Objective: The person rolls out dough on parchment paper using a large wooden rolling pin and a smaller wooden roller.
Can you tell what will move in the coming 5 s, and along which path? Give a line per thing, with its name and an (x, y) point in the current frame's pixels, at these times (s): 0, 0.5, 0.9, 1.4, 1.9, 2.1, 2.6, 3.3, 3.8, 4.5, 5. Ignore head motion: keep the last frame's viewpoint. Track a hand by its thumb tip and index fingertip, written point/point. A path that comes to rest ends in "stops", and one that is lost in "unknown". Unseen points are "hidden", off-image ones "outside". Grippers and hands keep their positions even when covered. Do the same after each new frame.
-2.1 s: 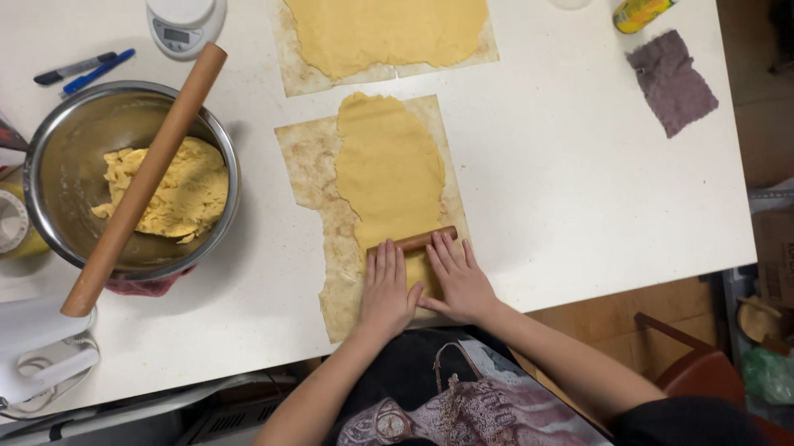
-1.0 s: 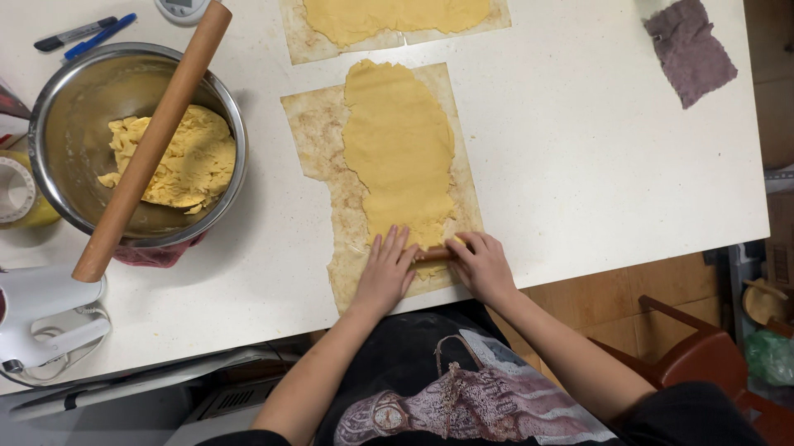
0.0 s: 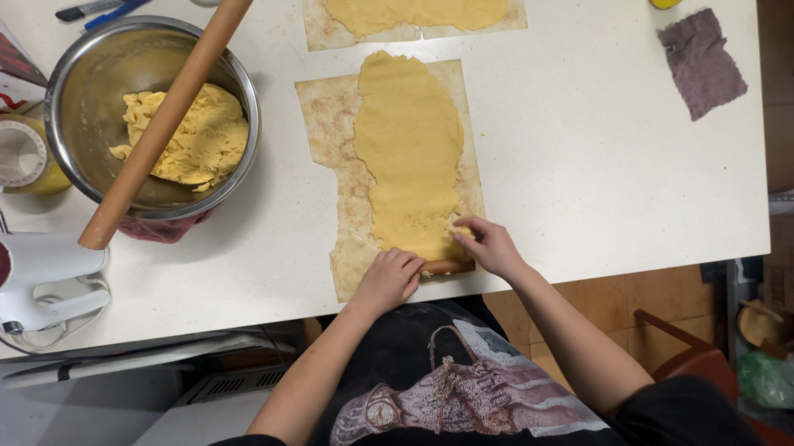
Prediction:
small dark wooden roller: (431, 268) (432, 268) (442, 248) (481, 220) (501, 207) (509, 215) (519, 221) (544, 189) (539, 177) (541, 191) (528, 223)
left hand: (417, 278)/(423, 261) (421, 283)/(424, 261) (432, 261)/(432, 237) (472, 223)/(465, 220) (440, 232)/(444, 204) (426, 227)/(441, 201) (438, 238)/(454, 229) (483, 236)/(480, 199) (475, 220)/(470, 179) (461, 239)/(453, 198) (445, 266)/(440, 225)
right hand: (456, 237)/(455, 228) (443, 219)/(449, 191) (474, 223)/(466, 230) (506, 198)/(504, 208) (539, 189)/(537, 200) (547, 200)/(545, 209) (558, 208)/(555, 217) (592, 180)/(585, 189) (591, 168)/(583, 172) (592, 184)/(585, 188) (572, 215)/(567, 222)

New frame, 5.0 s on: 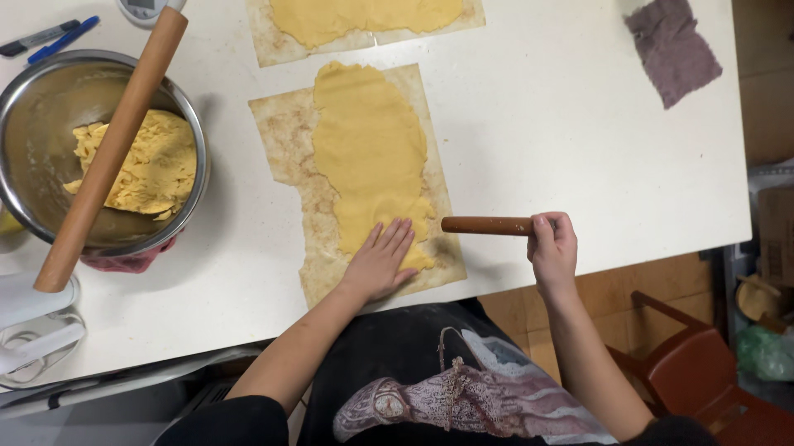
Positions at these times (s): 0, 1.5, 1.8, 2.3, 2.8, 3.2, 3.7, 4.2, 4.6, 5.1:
small dark wooden roller: (496, 225) (379, 190) (373, 184) (360, 182) (367, 208) (368, 215) (378, 233) (383, 253) (381, 254) (392, 278)
left hand: (416, 271)/(409, 229) (369, 205)/(372, 182) (358, 197)/(361, 179) (354, 152)/(334, 123) (349, 169)/(327, 139) (350, 181)/(328, 149) (368, 221)/(343, 191) (379, 260)/(355, 225) (373, 224)/(354, 192) (384, 269)/(366, 239)
right hand: (540, 217)/(535, 224) (400, 200)/(389, 174) (398, 191)/(386, 175) (354, 166)/(364, 128) (370, 185)/(380, 148) (369, 186)/(384, 147) (384, 230)/(393, 190) (399, 271)/(407, 229) (386, 239)/(392, 201) (397, 292)/(396, 252)

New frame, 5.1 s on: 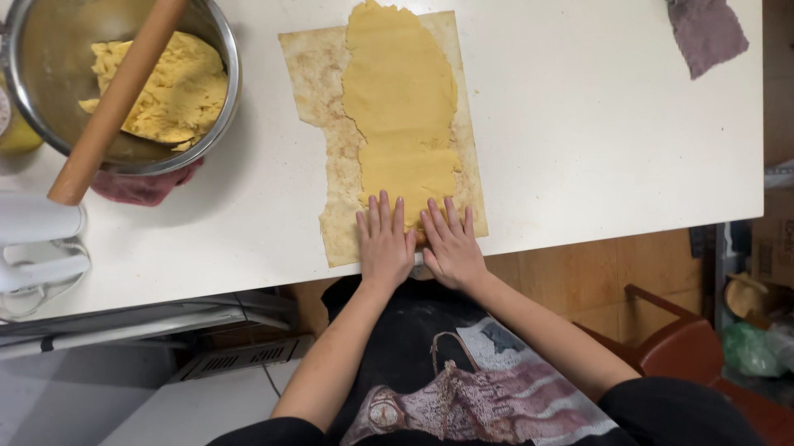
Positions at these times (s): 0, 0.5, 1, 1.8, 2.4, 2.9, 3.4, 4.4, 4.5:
small dark wooden roller: (419, 238) (426, 241) (436, 234) (219, 53) outside outside (488, 127) (534, 188) (532, 192)
left hand: (412, 228)/(396, 196) (407, 261)/(404, 236) (411, 255)/(411, 231) (236, 60)/(219, 8) (102, 9)/(104, 1) (152, 95)/(139, 60) (178, 99)/(177, 65) (414, 235)/(420, 182) (419, 227)/(415, 167)
right hand: (424, 252)/(425, 211) (454, 251)/(450, 228) (466, 231)/(464, 213) (216, 54)/(221, 51) outside outside (553, 98)/(539, 95) (580, 202)/(575, 205) (577, 207)/(575, 208)

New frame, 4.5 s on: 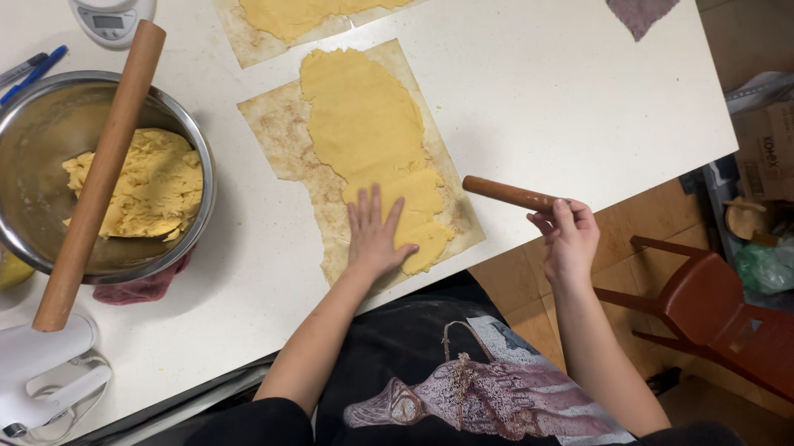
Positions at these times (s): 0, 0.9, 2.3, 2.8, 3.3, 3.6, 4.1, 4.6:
small dark wooden roller: (517, 196) (531, 183) (523, 140) (502, 126) (479, 124) (466, 121) (386, 125) (368, 129)
left hand: (420, 250)/(403, 195) (458, 238)/(436, 198) (438, 149)/(407, 116) (432, 144)/(394, 113) (400, 138)/(360, 115) (396, 157)/(361, 132) (388, 123)/(364, 111) (406, 112)/(376, 87)
right hand: (562, 202)/(560, 203) (578, 182)/(577, 183) (572, 130)/(565, 133) (552, 113)/(545, 116) (528, 112)/(522, 114) (511, 120)/(509, 116) (408, 171)/(415, 163) (434, 158)/(431, 152)

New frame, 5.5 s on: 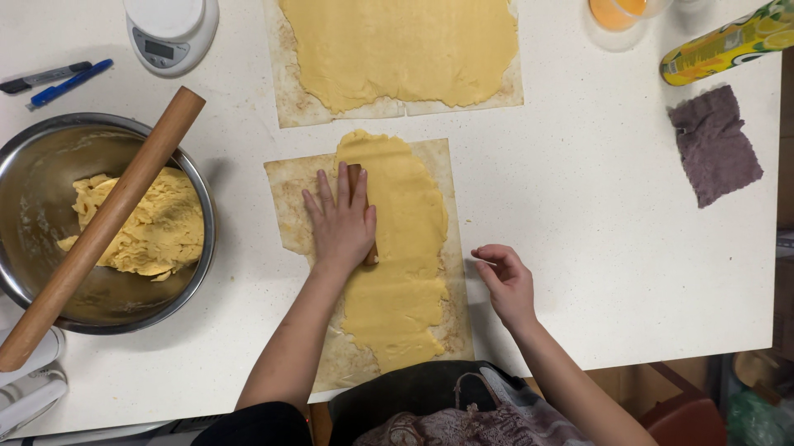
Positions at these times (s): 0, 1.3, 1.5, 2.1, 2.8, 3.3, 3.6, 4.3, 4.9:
small dark wooden roller: (363, 214) (346, 215) (348, 215) (384, 207) (381, 206) (388, 205) (398, 203) (365, 207) (329, 201)
left hand: (372, 207)/(359, 170) (341, 213)/(297, 172) (343, 209)/(300, 168) (407, 190)/(377, 156) (417, 192)/(398, 156) (429, 192)/(396, 155) (455, 200)/(433, 160) (392, 202)/(379, 163) (354, 210)/(313, 181)
right hand: (481, 263)/(479, 256) (480, 267)/(479, 260) (480, 267)/(478, 261) (477, 266)/(475, 261) (482, 266)/(480, 261) (480, 268)/(477, 262) (483, 268)/(480, 262) (486, 268)/(483, 262) (487, 303)/(486, 295)

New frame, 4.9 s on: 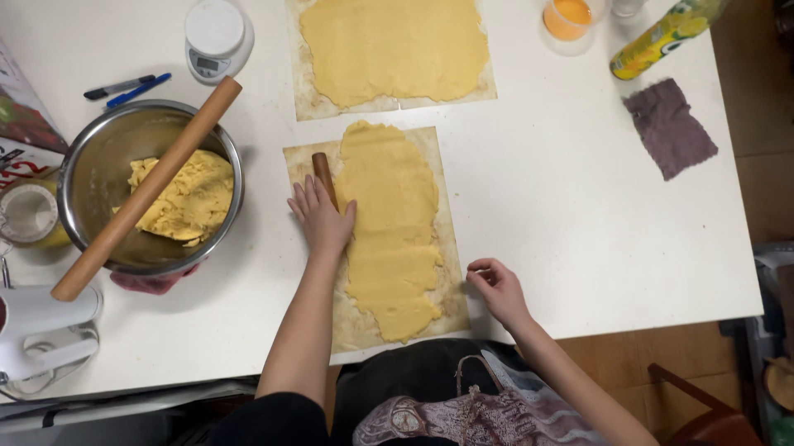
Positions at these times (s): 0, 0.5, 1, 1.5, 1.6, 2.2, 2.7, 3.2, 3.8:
small dark wooden roller: (328, 195) (299, 189) (347, 135) (406, 127) (405, 130) (325, 111) (217, 321) (300, 202) (294, 198)
oblong dough sheet on torn parchment paper: (383, 233) (383, 233) (383, 233) (373, 237) (372, 236) (394, 241) (447, 327) (418, 280) (412, 253)
left hand: (349, 202)/(314, 179) (303, 191)/(303, 186) (363, 143)/(355, 134) (408, 145)/(407, 132) (406, 145)/(405, 135) (346, 133)/(339, 128) (264, 318)/(251, 318) (318, 217)/(312, 214) (310, 202)/(301, 202)
right hand: (470, 275)/(469, 270) (464, 319)/(475, 298) (448, 312)/(454, 318) (444, 322)/(442, 328) (443, 320)/(439, 325) (491, 292)/(485, 296) (633, 300)/(621, 296) (505, 201)/(506, 210) (497, 168)/(508, 162)

